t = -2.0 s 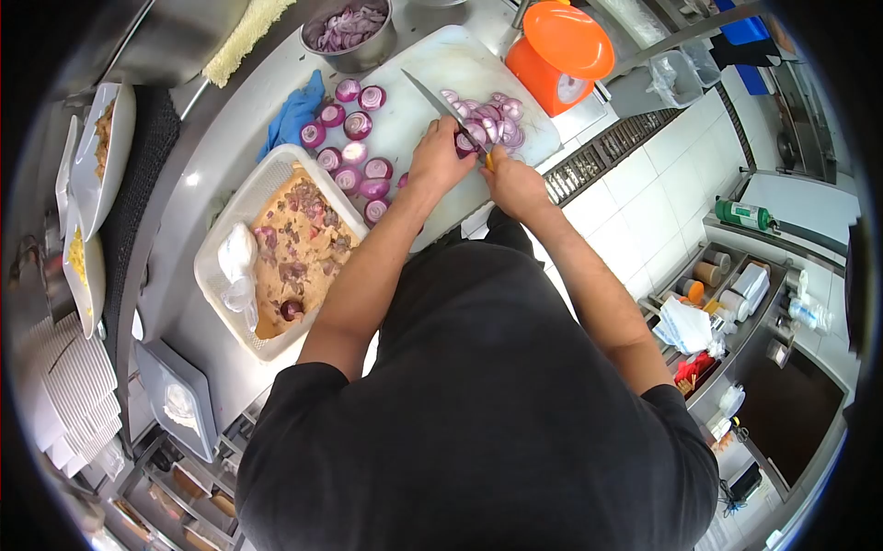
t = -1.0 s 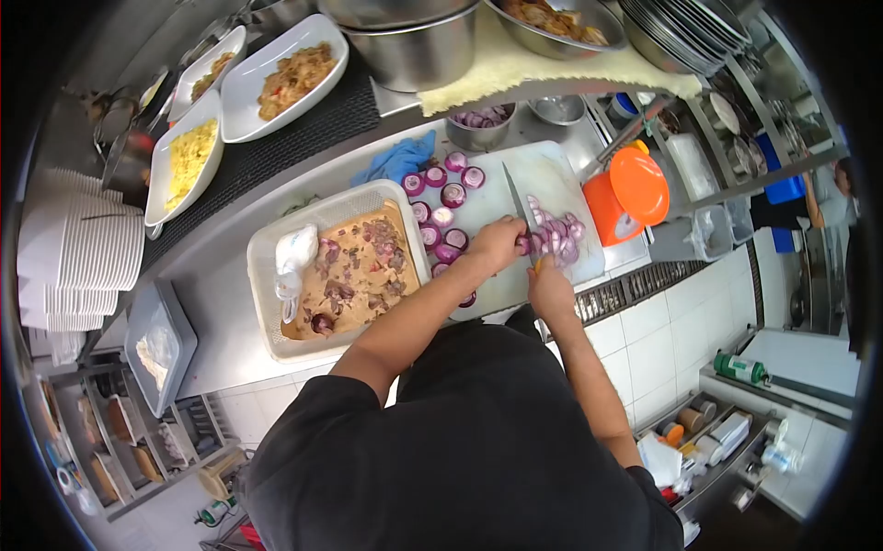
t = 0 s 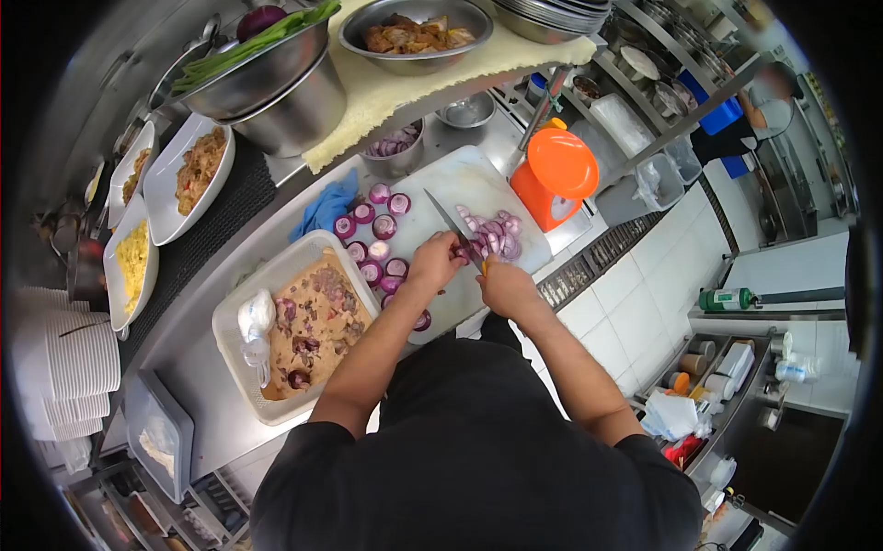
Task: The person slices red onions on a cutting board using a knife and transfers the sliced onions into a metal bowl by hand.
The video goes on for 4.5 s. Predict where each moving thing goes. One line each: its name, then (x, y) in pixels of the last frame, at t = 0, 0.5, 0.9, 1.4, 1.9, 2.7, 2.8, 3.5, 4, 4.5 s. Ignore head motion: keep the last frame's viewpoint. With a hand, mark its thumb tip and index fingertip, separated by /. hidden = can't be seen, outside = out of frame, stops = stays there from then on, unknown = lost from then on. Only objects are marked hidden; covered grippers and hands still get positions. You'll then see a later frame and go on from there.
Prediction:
knife with yellow handle: (459, 236) (463, 234) (463, 239) (461, 232) (461, 235) (455, 226) (462, 227) (469, 272) (474, 269) (473, 241)
red onion half: hidden hidden hidden hidden hidden hidden hidden (486, 245) (480, 231) (461, 258)
left hand: (463, 263)/(455, 248) (459, 263)/(462, 247) (455, 256)/(446, 242) (464, 256)/(460, 247) (463, 258)/(459, 248) (467, 255)/(460, 245) (464, 255)/(458, 245) (484, 262)/(475, 238) (491, 243)/(475, 220) (465, 269)/(459, 248)
right hand: (479, 279)/(493, 267) (479, 279)/(493, 268) (483, 279)/(495, 269) (484, 280)/(497, 270) (479, 280)/(492, 272) (474, 273)/(485, 267) (479, 270)/(491, 264) (480, 300)/(492, 291) (484, 301)/(495, 295) (490, 283)/(503, 276)

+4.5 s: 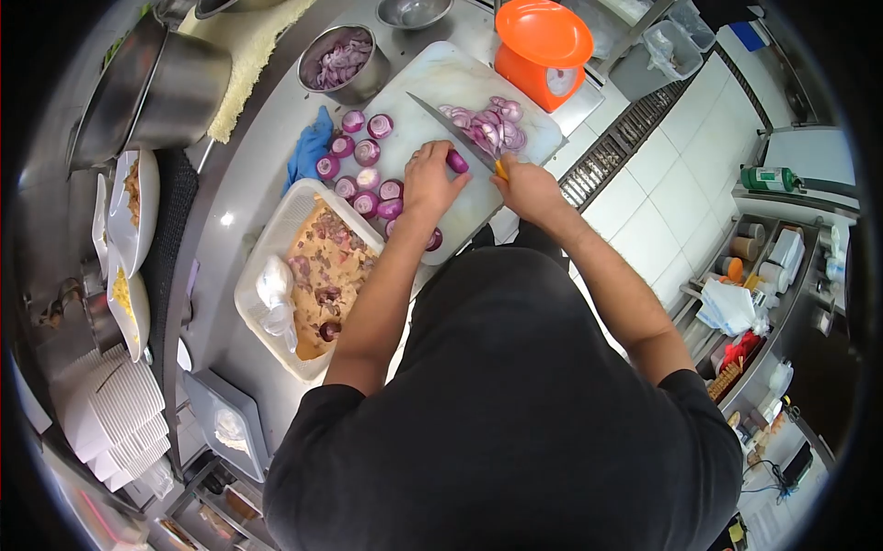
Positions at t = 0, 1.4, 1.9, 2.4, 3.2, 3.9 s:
knife with yellow handle: (464, 139) (446, 136) (449, 134) (448, 131) (441, 129) (451, 123)
right hand: (495, 181)/(509, 170) (482, 181)/(490, 170) (484, 176)/(496, 165) (485, 175)/(496, 164) (479, 175)/(490, 166) (483, 168)/(497, 156)

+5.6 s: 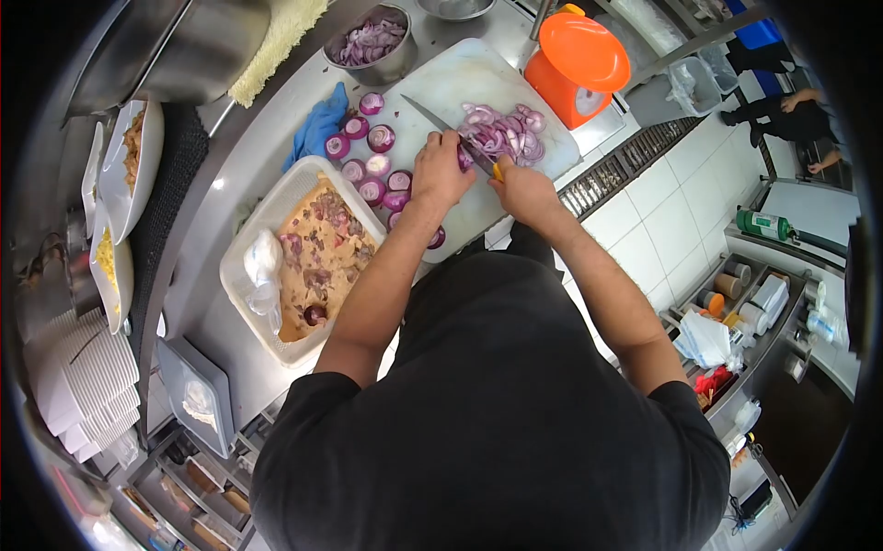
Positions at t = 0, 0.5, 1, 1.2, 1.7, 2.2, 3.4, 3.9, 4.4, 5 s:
peeled red onion: (465, 156) (460, 161) (442, 158) (438, 160) (462, 160) (460, 159) (461, 160) (460, 155) stops
left hand: (472, 169)/(455, 140) (466, 175)/(453, 149) (450, 169)/(435, 145) (446, 173)/(431, 149) (468, 170)/(455, 149) (460, 167)/(451, 151) (460, 169)/(458, 151) (470, 164)/(448, 142) (461, 162)/(451, 151) (459, 162)/(450, 151)

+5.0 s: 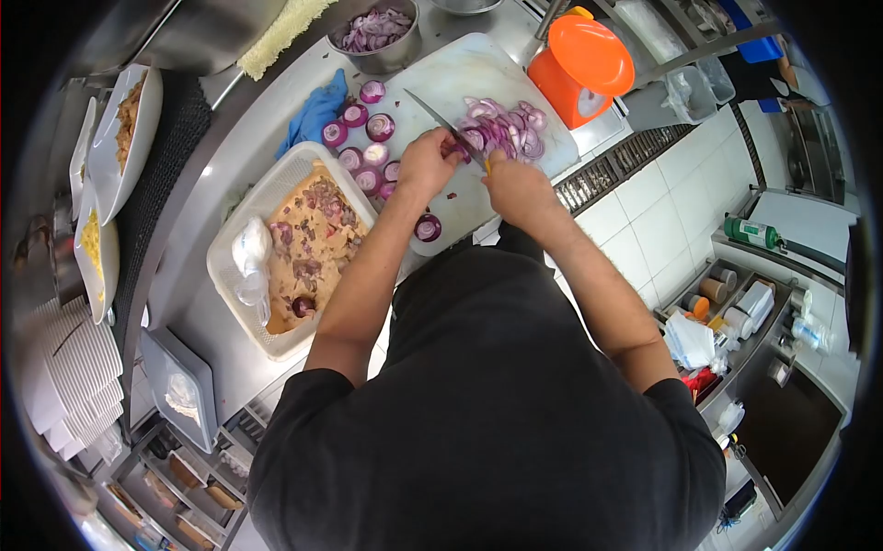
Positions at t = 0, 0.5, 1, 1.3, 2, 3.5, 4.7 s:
knife with yellow handle: (454, 132) (448, 129) (449, 129) (460, 125) (463, 174) (483, 144) (458, 131)
red onion half: hidden hidden hidden hidden (482, 139) (458, 124) (463, 151)
left hand: (459, 156)/(451, 144) (459, 156)/(450, 144) (459, 156)/(450, 145) (453, 155)/(449, 142) (487, 155)/(469, 121) (472, 137)/(455, 113) (465, 163)/(457, 143)
right hand: (485, 181)/(499, 169) (481, 182)/(493, 171) (476, 179)/(490, 171) (487, 177)/(503, 166) (492, 212)/(505, 201) (507, 188)/(523, 179) (493, 178)/(504, 168)

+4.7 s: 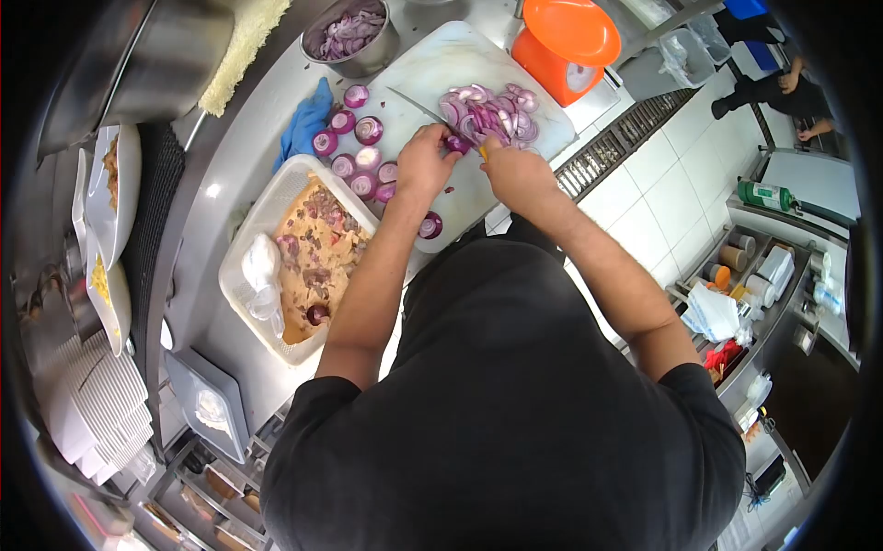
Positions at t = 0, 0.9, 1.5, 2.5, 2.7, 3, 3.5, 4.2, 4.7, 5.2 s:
knife with yellow handle: (444, 124) (439, 119) (451, 122) (446, 121) (439, 118) (437, 118) (440, 122) (437, 125) (452, 120) (465, 132)
peeled red onion: (368, 129) (368, 129) (368, 129) (368, 129) (368, 129) (368, 129) (368, 129) (368, 129) (368, 129) (404, 134)
left hand: (458, 155)/(447, 135) (457, 156)/(444, 137) (457, 154)/(449, 134) (456, 151)/(446, 139) (456, 151)/(446, 139) (456, 151)/(447, 140) (455, 151)/(446, 141) (455, 151)/(446, 142) (429, 146)/(426, 122) (407, 146)/(401, 121)
right hand: (486, 167)/(496, 155) (481, 164)/(490, 155) (487, 164)/(501, 154) (484, 164)/(495, 155) (480, 164)/(491, 156) (477, 169)/(489, 161) (479, 169)/(491, 156) (476, 176)/(490, 166) (488, 172)/(506, 163) (503, 177)/(518, 167)

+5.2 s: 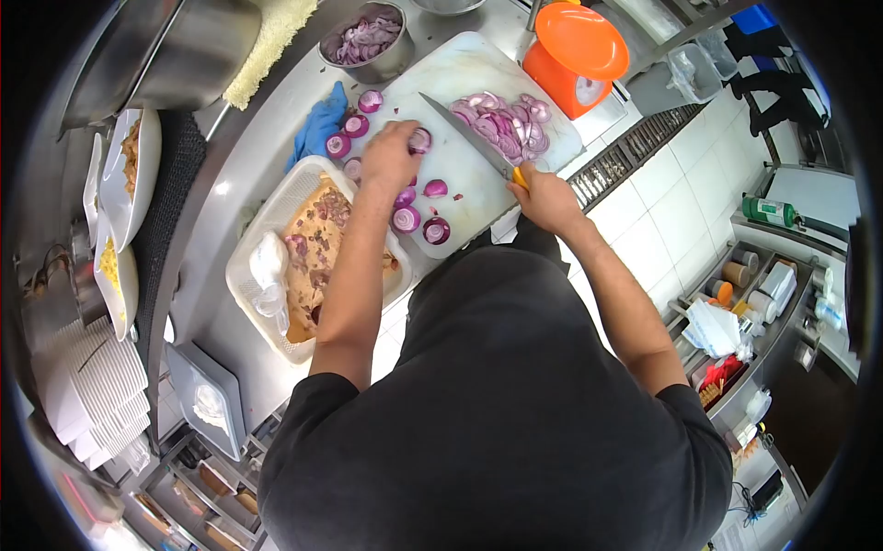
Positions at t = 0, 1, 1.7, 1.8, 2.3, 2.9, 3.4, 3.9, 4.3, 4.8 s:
knife with yellow handle: (476, 141) (445, 135) (452, 139) (447, 136) stops
peeled red onion: (417, 141) (456, 149) (453, 153) (453, 154) (456, 149) (453, 149) (461, 149) (455, 153) (453, 148) (450, 148)
left hand: (419, 152)/(414, 127) (462, 167)/(444, 144) (456, 168)/(442, 144) (454, 165)/(442, 144) (452, 166)/(441, 146) (458, 168)/(444, 151) (456, 170)/(448, 147) (461, 155)/(443, 145) (456, 159)/(445, 146) (453, 158)/(445, 147)
right hand: (512, 186)/(526, 176) (486, 184)/(499, 175) (492, 181)/(504, 169) (488, 183)/(501, 173) (478, 182)/(491, 170) (478, 177)/(489, 162) (480, 181)/(494, 165) (486, 174)/(493, 166) (495, 171)/(496, 160) (480, 177)/(495, 163)

